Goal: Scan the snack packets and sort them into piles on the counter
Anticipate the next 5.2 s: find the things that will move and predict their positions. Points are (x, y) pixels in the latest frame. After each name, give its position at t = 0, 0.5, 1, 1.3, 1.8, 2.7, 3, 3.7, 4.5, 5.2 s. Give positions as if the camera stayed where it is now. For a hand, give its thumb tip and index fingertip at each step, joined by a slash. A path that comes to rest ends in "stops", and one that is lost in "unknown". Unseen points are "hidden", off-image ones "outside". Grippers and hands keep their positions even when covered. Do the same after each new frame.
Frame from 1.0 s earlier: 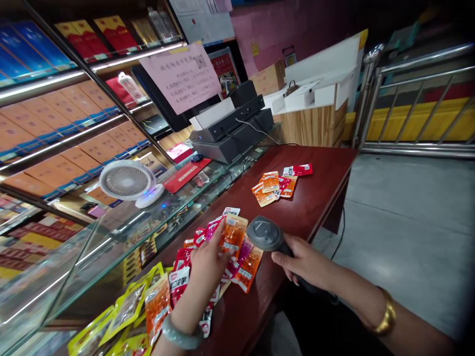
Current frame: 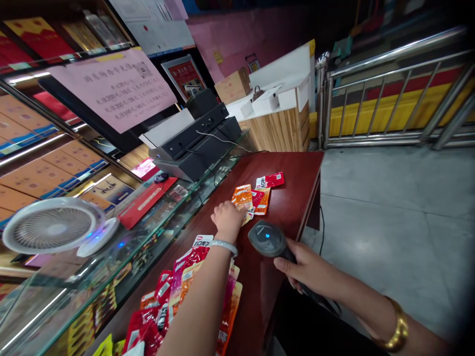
gray handheld barcode scanner: (274, 245) (272, 250) (245, 299) (250, 292) (268, 262) (269, 267) (253, 294) (244, 314) (242, 336) (259, 288)
orange snack packet: (243, 197) (238, 209) (207, 257) (179, 299) (179, 299) (179, 299) (179, 299) hidden hidden hidden
orange snack packet: (237, 218) (237, 218) (237, 218) (237, 218) (237, 214) (230, 234) (218, 250) (189, 285) (172, 302) (172, 302)
orange snack packet: (230, 316) (230, 316) (230, 316) (230, 316) (230, 316) (230, 316) (230, 316) (230, 316) (217, 267) (209, 260)
left hand: (245, 204)/(233, 208) (234, 218)/(228, 220) unknown
right hand: (270, 260)/(268, 254) (267, 266)/(269, 263) (241, 330)/(243, 312) (246, 322)/(248, 303) (264, 281)/(263, 270) (266, 290)/(263, 276) (248, 324)/(251, 306) (236, 349)/(246, 320) outside/(249, 335) (253, 316)/(263, 296)

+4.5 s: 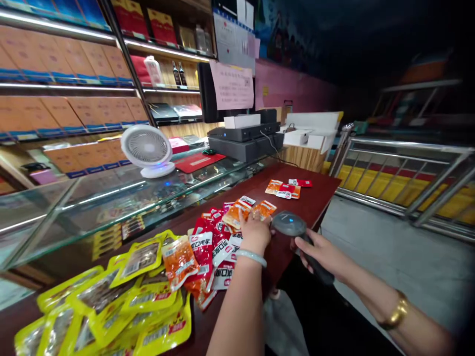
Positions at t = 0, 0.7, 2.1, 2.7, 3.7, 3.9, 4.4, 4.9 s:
gray handheld barcode scanner: (295, 230) (307, 215) (303, 209) (318, 204) (309, 204) (314, 207) (327, 203) (321, 203)
orange snack packet: (274, 187) (274, 187) (255, 198) (249, 201) stops
red and white snack packet: (286, 190) (286, 190) (286, 190) (287, 188) (261, 202) (253, 202) (254, 207) (254, 207)
left hand: (275, 229)/(271, 220) (265, 216)/(262, 215) (256, 198)/(251, 196) (294, 189)/(279, 191) (256, 214)/(249, 202) (252, 214)/(241, 201) (306, 192)/(290, 189) (292, 210)/(282, 195)
right hand: (293, 238)/(292, 240) (307, 219)/(303, 225) (304, 219)/(302, 217) (318, 210)/(315, 210) (309, 212)/(309, 212) (316, 214)/(314, 215) (328, 209)/(323, 209) (322, 210)/(317, 208)

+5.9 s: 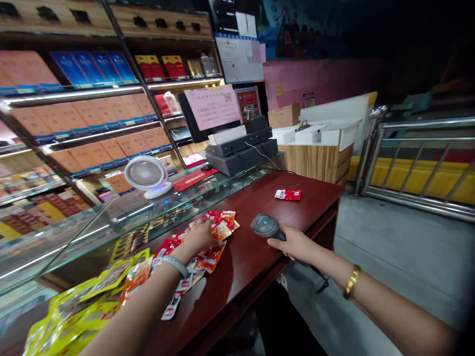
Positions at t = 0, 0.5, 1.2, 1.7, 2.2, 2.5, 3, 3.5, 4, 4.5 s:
gray handheld barcode scanner: (270, 229) (301, 217) (306, 216) (266, 229) (224, 255) (218, 258) (220, 257) (230, 256) (253, 244) (258, 245)
red and white snack packet: (288, 195) (289, 194) (277, 205) (242, 227) (197, 234) (196, 235) (208, 234) (216, 236) (234, 239) (257, 215)
left hand: (219, 243)/(214, 223) (284, 198)/(280, 192) (278, 215)/(272, 200) (242, 244)/(238, 217) (197, 248)/(186, 234) (195, 248)/(184, 231) (195, 247)/(193, 238) (200, 247)/(198, 239) (225, 247)/(229, 229) (223, 231)/(211, 226)
right hand: (267, 241)/(269, 236) (297, 226)/(297, 224) (302, 223)/(302, 221) (262, 242)/(267, 239) (215, 267)/(225, 267) (210, 274)/(217, 274) (213, 272)/(219, 278) (222, 270)/(229, 276) (246, 257)/(250, 261) (252, 256)/(255, 258)

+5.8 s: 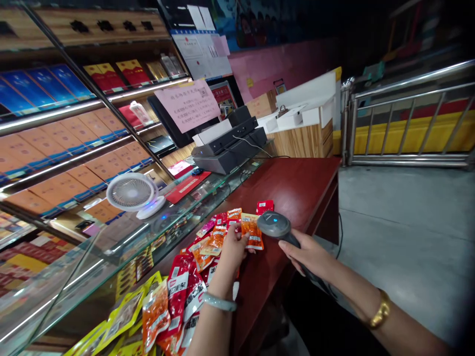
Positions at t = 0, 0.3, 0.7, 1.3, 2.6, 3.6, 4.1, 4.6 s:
gray handheld barcode scanner: (280, 229) (279, 224) (277, 226) (267, 228) (290, 210) (273, 231) (269, 230) (275, 226)
orange snack packet: (234, 216) (234, 216) (234, 216) (234, 216) (234, 216) (243, 211) (244, 211) (254, 206)
red and white snack packet: hidden hidden (235, 224) (241, 223) (273, 192) (273, 197) stops
orange snack packet: (252, 231) (263, 199) stops
orange snack packet: (244, 251) (244, 251) (244, 251) (244, 251) (244, 251) (244, 251) (244, 251) (255, 237)
left hand: (250, 231)/(246, 225) (240, 221)/(237, 217) (238, 224)/(224, 224) (235, 220)/(235, 216) (280, 213)/(276, 197) (231, 212)/(234, 216) (234, 212)/(235, 214) (248, 226)/(246, 217)
right hand: (277, 241)/(281, 246) (278, 237)/(278, 238) (274, 238)/(276, 241) (266, 240)/(269, 243) (288, 218)/(291, 226) (273, 241)/(270, 236) (269, 240)/(267, 238) (274, 236)/(273, 234)

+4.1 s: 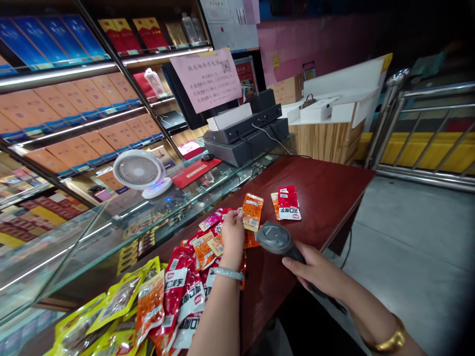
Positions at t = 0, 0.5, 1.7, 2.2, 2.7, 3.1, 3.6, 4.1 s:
gray handheld barcode scanner: (281, 244) (288, 241) (281, 244) (293, 235) (297, 228) (289, 232) (282, 239) (288, 235)
orange snack packet: (252, 212) (264, 209) (264, 209) hidden hidden hidden hidden hidden
orange snack packet: (251, 238) (257, 235) (245, 219) (267, 206) (275, 199) stops
red and white snack packet: hidden (236, 213) (236, 213) (236, 213) (236, 213) (239, 214) (252, 206) (253, 204)
left hand: (241, 212)/(243, 214) (255, 230)/(254, 219) (242, 216)/(240, 218) (268, 226)/(264, 209) (268, 212)/(267, 201) (235, 215)/(232, 210) (244, 203)/(243, 204) (258, 211)/(252, 202)
right hand: (280, 257)/(277, 252) (287, 254)/(284, 249) (280, 259)/(277, 251) (293, 249)/(289, 244) (295, 239)/(295, 242) (288, 246)/(287, 245) (281, 253)/(279, 249) (287, 247)/(286, 247)

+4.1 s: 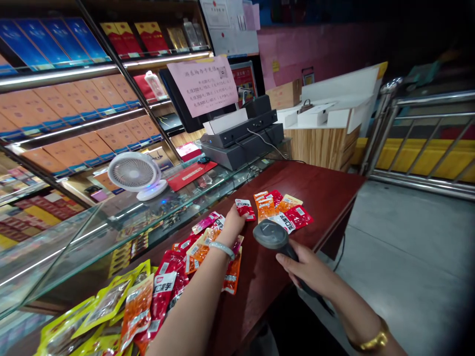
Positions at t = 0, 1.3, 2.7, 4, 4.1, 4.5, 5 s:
gray handheld barcode scanner: (277, 240) (265, 255) (269, 251) (271, 246) (273, 245) (287, 236) (297, 233)
orange snack packet: hidden (228, 228) (273, 196) stops
red and white snack packet: (244, 209) (254, 204) stops
magenta snack packet: (228, 255) (228, 255) (230, 250) (231, 242) (231, 242) (270, 207) (282, 203)
left hand: (250, 215)/(245, 206) (218, 228)/(216, 231) (235, 248)/(224, 239) unknown
right hand: (275, 253)/(275, 252) (263, 272)/(263, 265) (267, 268)/(267, 261) (270, 261)/(267, 254) (272, 260)/(270, 254) (285, 249)/(284, 247) (295, 245)/(291, 244)

